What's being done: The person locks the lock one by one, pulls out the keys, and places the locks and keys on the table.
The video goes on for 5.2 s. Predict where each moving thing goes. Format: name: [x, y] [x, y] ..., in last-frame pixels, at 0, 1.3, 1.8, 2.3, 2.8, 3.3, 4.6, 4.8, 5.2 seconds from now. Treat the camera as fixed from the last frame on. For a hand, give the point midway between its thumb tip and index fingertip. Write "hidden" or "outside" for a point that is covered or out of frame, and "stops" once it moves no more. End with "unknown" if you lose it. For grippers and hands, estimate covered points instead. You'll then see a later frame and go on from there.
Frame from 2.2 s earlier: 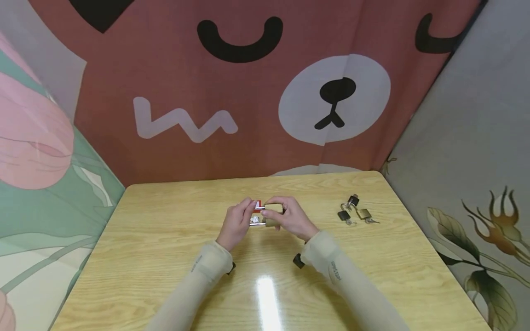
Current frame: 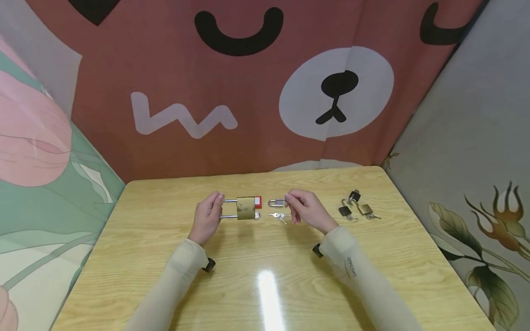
large brass padlock: [241, 208] [236, 211] [237, 212] [239, 214] [247, 217] [253, 224] [254, 231] stops
key of the large brass padlock: [282, 201] [257, 239] [254, 243] stops
left hand: [223, 202] [218, 205] [219, 206] [222, 207] [232, 209] [241, 220] [238, 229] stops
right hand: [287, 203] [259, 240] [259, 246] [258, 233] [257, 218] [261, 226] [264, 233] stops

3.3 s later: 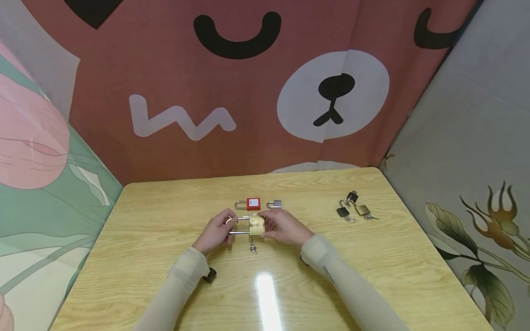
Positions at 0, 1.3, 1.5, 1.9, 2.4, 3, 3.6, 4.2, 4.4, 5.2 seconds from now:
small black padlock: [342, 211] [342, 211] [342, 211] [342, 211] [342, 211] [342, 211] [342, 211] [342, 208] [341, 208] [310, 207]
left hand: [239, 221] [237, 231] [236, 232] [236, 232] [237, 232] [241, 232] [242, 236] [242, 235] [242, 235] [240, 224]
right hand: [260, 227] [263, 234] [264, 236] [262, 234] [262, 234] [287, 214] [343, 207] [344, 206] [344, 207] [312, 210]

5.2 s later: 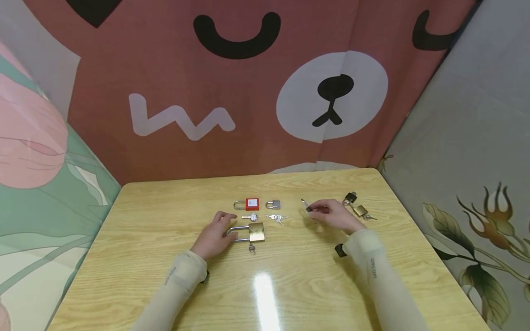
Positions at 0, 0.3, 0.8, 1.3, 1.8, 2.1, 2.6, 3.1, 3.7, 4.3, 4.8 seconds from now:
small black padlock: [309, 208] [289, 205] [263, 222] [261, 219] [258, 214] [262, 213] [261, 218] [258, 218] [258, 211] stops
silver key on a ring: hidden hidden hidden hidden hidden hidden hidden hidden [268, 209] [284, 206] [283, 222]
left hand: [239, 224] [247, 218] [254, 216] [251, 216] [251, 213] [255, 215] [257, 220] [255, 220] [252, 215] [245, 216] [248, 216]
right hand: [311, 211] [291, 209] [265, 224] [262, 222] [261, 215] [265, 213] [263, 217] [258, 217] [268, 215] [288, 211] [289, 223]

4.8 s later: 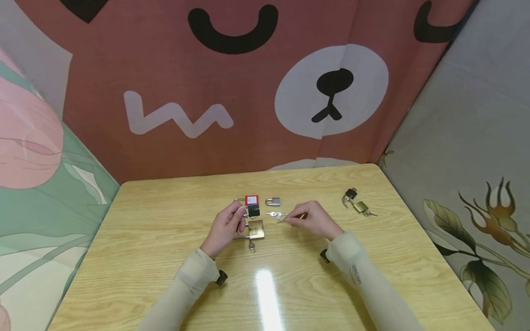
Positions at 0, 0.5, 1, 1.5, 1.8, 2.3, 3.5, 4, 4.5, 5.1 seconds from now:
small black padlock: [253, 211] [255, 212] [256, 212] [259, 213] [265, 216] [273, 216] [282, 228] stops
silver key on a ring: [282, 220] [283, 236] [281, 241] [286, 241] stops
left hand: [247, 214] [249, 215] [251, 215] [255, 216] [260, 219] [269, 220] [278, 240] [278, 239] [273, 232] [265, 234]
right hand: [288, 221] [285, 239] [287, 241] [282, 222] [270, 218] [275, 217] [284, 232] [287, 229] [339, 188] [352, 191]

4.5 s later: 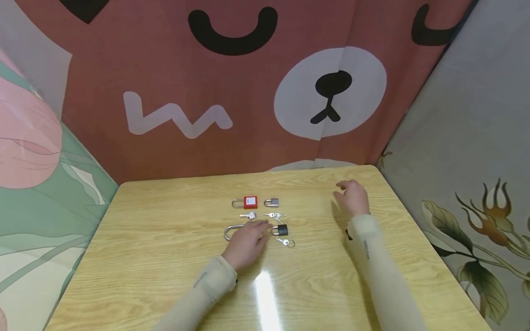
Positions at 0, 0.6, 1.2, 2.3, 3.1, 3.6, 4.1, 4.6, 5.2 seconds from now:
small black padlock: [348, 195] [348, 195] [345, 187] [277, 211] [267, 206] [264, 209] stops
left hand: [272, 233] [264, 235] [264, 235] [278, 225] [265, 215] [258, 208] stops
right hand: [337, 189] [351, 192] [345, 185] [277, 211] [271, 205] [266, 207] [264, 209] [262, 211] [264, 207]

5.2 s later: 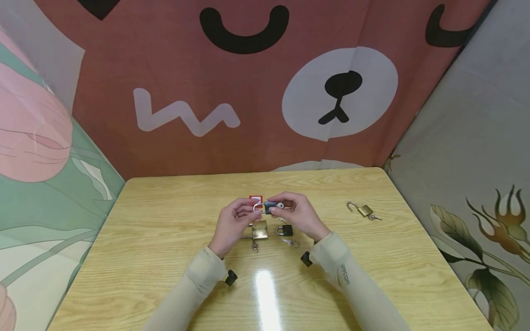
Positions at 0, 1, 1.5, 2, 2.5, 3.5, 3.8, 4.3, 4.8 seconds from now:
small black padlock: [268, 208] [269, 211] [268, 213] [269, 212] [268, 212] [267, 212] [266, 212] [262, 210] [253, 208]
left hand: [262, 208] [260, 215] [264, 215] [261, 214] [264, 214] [262, 217] [260, 216] [259, 214] [246, 214]

